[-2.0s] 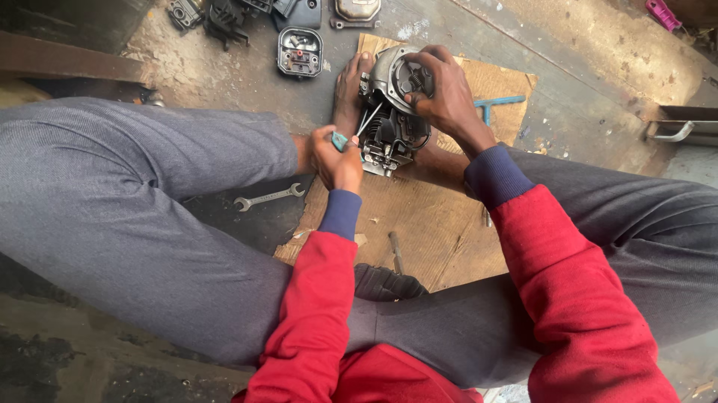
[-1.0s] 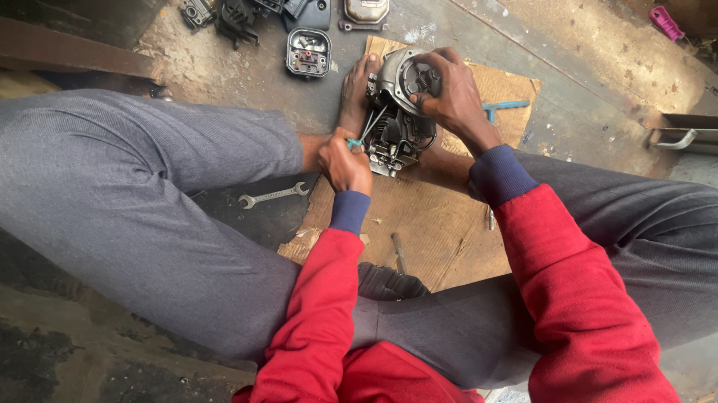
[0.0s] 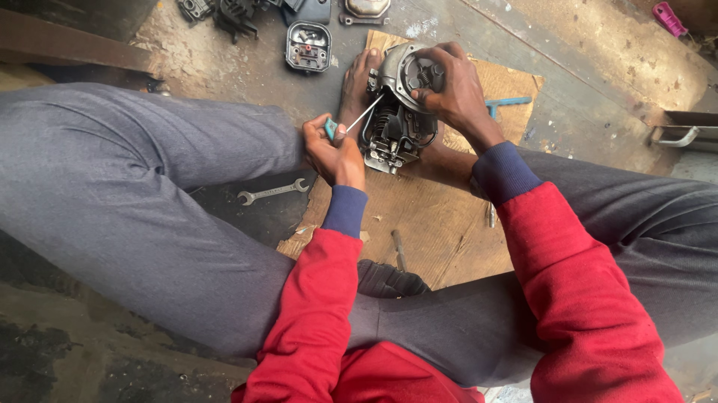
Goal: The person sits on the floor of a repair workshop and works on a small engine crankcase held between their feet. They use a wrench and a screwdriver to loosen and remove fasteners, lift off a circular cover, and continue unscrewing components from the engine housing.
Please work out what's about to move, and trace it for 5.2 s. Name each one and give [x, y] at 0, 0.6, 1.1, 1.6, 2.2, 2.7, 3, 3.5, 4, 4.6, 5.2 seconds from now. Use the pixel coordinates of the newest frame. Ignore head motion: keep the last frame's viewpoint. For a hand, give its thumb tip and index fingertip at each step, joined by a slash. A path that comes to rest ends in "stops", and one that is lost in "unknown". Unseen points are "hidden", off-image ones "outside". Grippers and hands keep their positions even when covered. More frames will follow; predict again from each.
teal-handled screwdriver: [344, 127] [348, 108] [349, 111] [347, 110] [369, 99] [363, 95] [383, 102] stops
silver open-ended wrench: [274, 191] [274, 191] [274, 191] [274, 191] [274, 191] [274, 191] [274, 191] [274, 191] [299, 230] [367, 198] [410, 132]
left hand: [340, 130]/[327, 116] [348, 111]/[341, 90] [350, 115]/[345, 101] [353, 113]/[342, 101] [370, 102]/[362, 88] [376, 93]/[365, 78] [381, 88]/[369, 67] [316, 5]/[296, 6] [356, 71]/[347, 60] [392, 39]/[382, 43] [407, 47]/[399, 46]
right hand: [413, 95]/[418, 57] [416, 95]/[417, 58] [417, 97]/[417, 59] [418, 95]/[417, 58] [416, 95]/[417, 56] [414, 94]/[416, 57] [416, 96]/[418, 59] [350, 158]/[349, 153] [274, 191]/[266, 175] [381, 200]/[387, 197] [415, 140]/[403, 150]

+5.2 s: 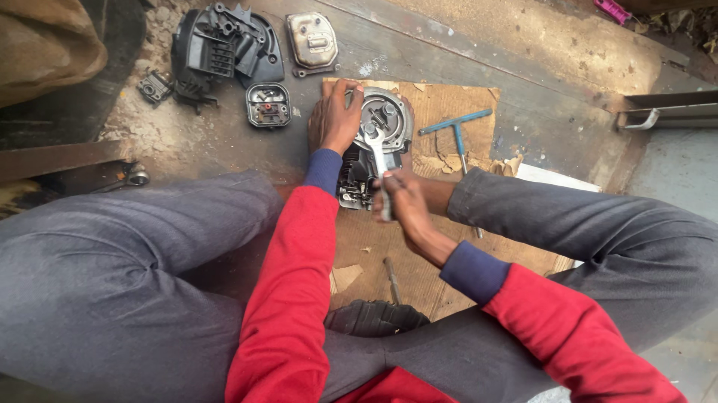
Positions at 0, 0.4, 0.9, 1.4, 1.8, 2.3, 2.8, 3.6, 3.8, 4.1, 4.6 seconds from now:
silver open-ended wrench: [380, 166] [354, 166] [370, 166] [381, 167] [388, 168] [405, 165] [388, 172] [371, 185] [393, 174] [405, 129] [384, 101]
left hand: [361, 89]/[355, 87] [357, 89]/[348, 88] [370, 82]/[361, 84] [376, 87]/[365, 91] [376, 92]/[363, 92] [380, 92]/[368, 91] [379, 93]/[366, 93] [379, 93]/[366, 94] [379, 94]/[368, 95] [377, 93]/[366, 96] [347, 79]/[362, 94]
right hand: [385, 174]/[376, 185] [356, 168]/[343, 176] [372, 170]/[366, 186] [381, 169]/[381, 189] [387, 171]/[393, 193] [411, 171]/[409, 171] [394, 173]/[391, 191] [376, 180]/[365, 205] [399, 174]/[392, 186] [415, 120]/[427, 105] [369, 54]/[385, 46]

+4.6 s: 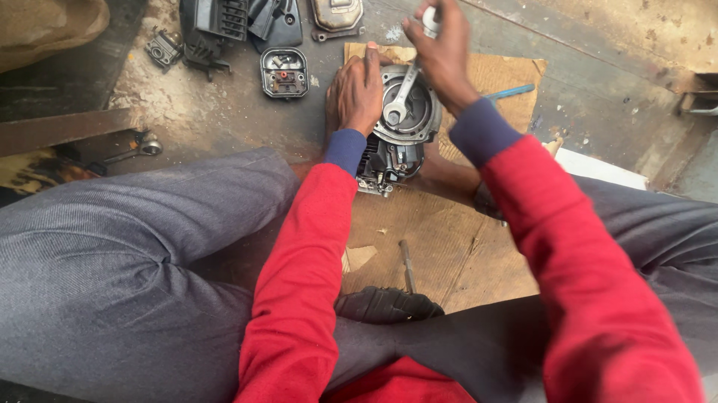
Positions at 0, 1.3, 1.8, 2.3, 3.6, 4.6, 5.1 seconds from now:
silver open-ended wrench: [412, 72] hidden hidden [480, 84] [457, 76] [441, 86] [464, 81]
left hand: [371, 46]/[387, 63] [396, 119]/[397, 93] [393, 100]/[379, 103] [379, 116]/[389, 102] [386, 69]/[377, 60] [390, 66]/[377, 62] [390, 67]/[379, 66]
right hand: [399, 16]/[418, 7] [489, 132]/[457, 109] [529, 106]/[523, 78] [496, 90]/[498, 85] [472, 66]/[486, 58] [445, 68]/[468, 72] [485, 59]/[500, 70]

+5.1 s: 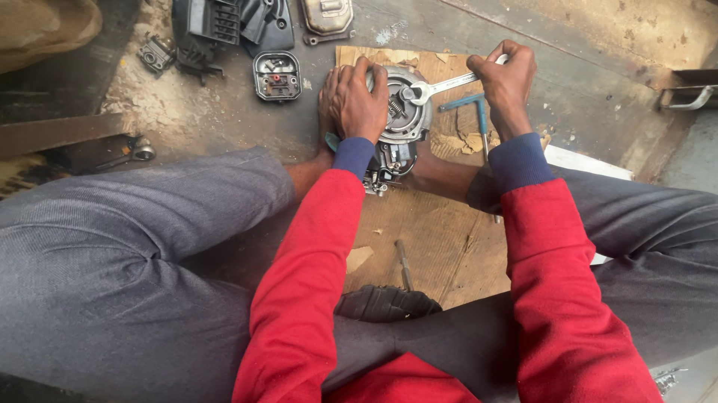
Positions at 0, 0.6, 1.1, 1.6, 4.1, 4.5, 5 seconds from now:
silver open-ended wrench: [453, 82] [448, 88] [446, 87] [434, 77] [567, 126] [552, 251] [526, 181]
left hand: [381, 69]/[370, 69] [382, 68]/[374, 64] [385, 65]/[377, 59] [388, 66]/[378, 62] [394, 107]/[404, 94] [370, 89]/[394, 79] [388, 102]/[402, 92]
right hand: [473, 59]/[488, 69] [461, 69]/[476, 83] [470, 69]/[479, 76] [462, 30]/[466, 49] [504, 5]/[518, 11] [510, 133]/[530, 153] [510, 86]/[547, 125]

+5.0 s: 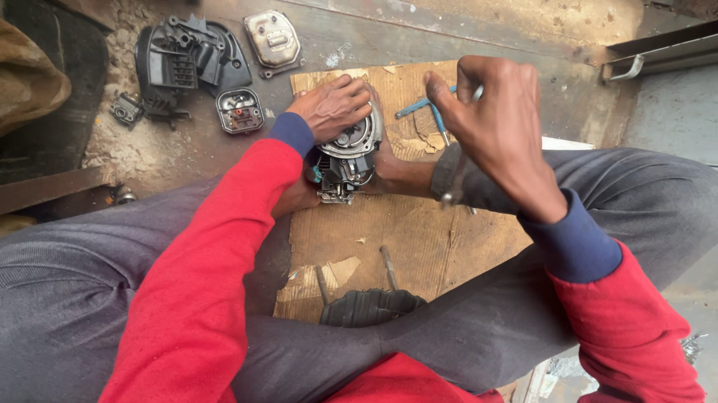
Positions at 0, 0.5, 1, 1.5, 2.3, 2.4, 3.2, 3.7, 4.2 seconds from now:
silver open-ended wrench: [460, 162] [403, 100] [391, 122] [390, 123] [327, 71] [315, 63] [374, 223] stops
left hand: [346, 117]/[358, 106] [344, 100]/[341, 87] [345, 94]/[337, 86] [343, 93]/[337, 87] [323, 85]/[319, 81] [322, 83]/[319, 79] [356, 107]/[354, 95] [359, 113]/[372, 102] [341, 113]/[373, 99]
right hand: [432, 82]/[472, 110] [425, 94]/[429, 94] [417, 125]/[416, 124] [408, 124]/[416, 135] [310, 32]/[320, 18] [295, 23]/[309, 16] [391, 220]/[382, 214] [369, 175]/[374, 168] [341, 142]/[355, 129]

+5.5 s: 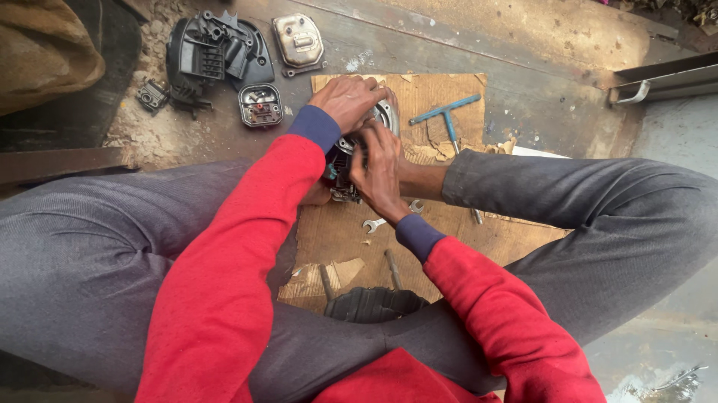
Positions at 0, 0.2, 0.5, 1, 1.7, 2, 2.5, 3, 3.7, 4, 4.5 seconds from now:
right hand: [354, 147]/[359, 134] [355, 143]/[368, 133] [358, 147]/[366, 131] [356, 145]/[372, 130] [357, 149]/[369, 127] [358, 149]/[366, 126] [355, 146]/[371, 126] [360, 146]/[367, 122] [358, 145]/[368, 126] [356, 143]/[372, 119] [359, 145]/[367, 118]

